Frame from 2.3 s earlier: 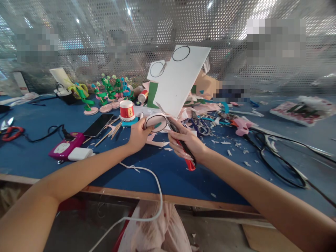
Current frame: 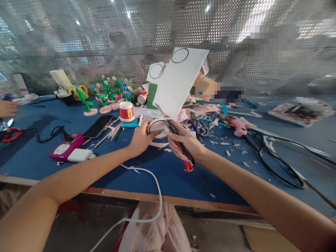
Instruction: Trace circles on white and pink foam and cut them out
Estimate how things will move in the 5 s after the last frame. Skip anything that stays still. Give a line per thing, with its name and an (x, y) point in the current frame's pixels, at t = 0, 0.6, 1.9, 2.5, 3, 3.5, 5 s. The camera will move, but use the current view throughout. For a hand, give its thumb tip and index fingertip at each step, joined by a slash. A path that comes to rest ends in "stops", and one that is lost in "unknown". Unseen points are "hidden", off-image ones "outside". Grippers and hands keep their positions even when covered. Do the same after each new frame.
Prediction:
left hand: (159, 130)/(155, 124) (158, 126)/(152, 119) (160, 130)/(153, 127) (155, 129)/(153, 123) (158, 133)/(158, 125) (156, 123)/(152, 120) (157, 129)/(150, 122)

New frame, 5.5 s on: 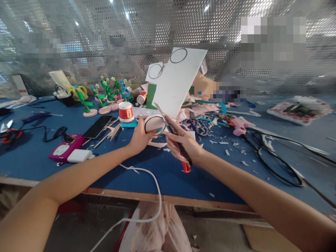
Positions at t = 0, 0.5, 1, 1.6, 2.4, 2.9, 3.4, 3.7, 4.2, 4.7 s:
left hand: (160, 130)/(150, 122) (158, 125)/(147, 115) (158, 127)/(148, 116) (159, 130)/(149, 118) (160, 133)/(154, 123) (159, 134)/(154, 121) (159, 131)/(154, 121) (158, 129)/(152, 120) (162, 133)/(157, 122) (160, 130)/(147, 120)

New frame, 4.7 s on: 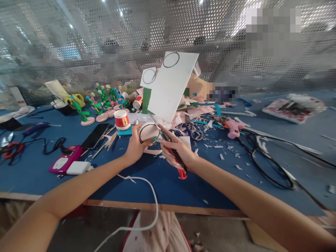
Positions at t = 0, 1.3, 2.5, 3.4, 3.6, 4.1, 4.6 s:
left hand: (155, 138)/(143, 128) (152, 138)/(145, 127) (156, 141)/(151, 129) (150, 137)/(145, 128) (152, 139)/(148, 128) (148, 138)/(145, 127) (154, 139)/(144, 128)

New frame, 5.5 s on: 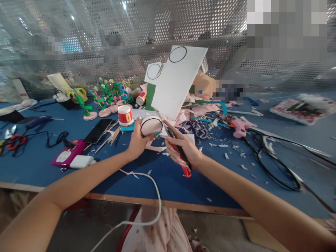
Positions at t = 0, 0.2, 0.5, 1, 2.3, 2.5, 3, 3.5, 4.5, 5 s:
left hand: (159, 134)/(147, 121) (157, 136)/(148, 122) (156, 136)/(150, 123) (159, 135)/(152, 125) (158, 134)/(145, 122) (155, 132)/(144, 119) (156, 131)/(150, 121) (155, 132)/(148, 122) (154, 132)/(149, 124) (154, 134)/(153, 127)

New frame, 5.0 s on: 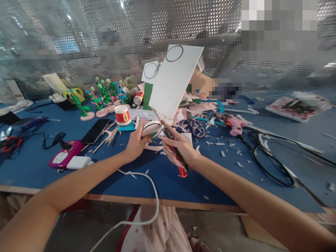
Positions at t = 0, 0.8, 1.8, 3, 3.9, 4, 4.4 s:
left hand: (151, 134)/(150, 127) (151, 131)/(147, 125) (151, 129)/(141, 121) (152, 129)/(143, 121) (152, 130)/(144, 122) (152, 130)/(144, 123) (152, 132)/(146, 125)

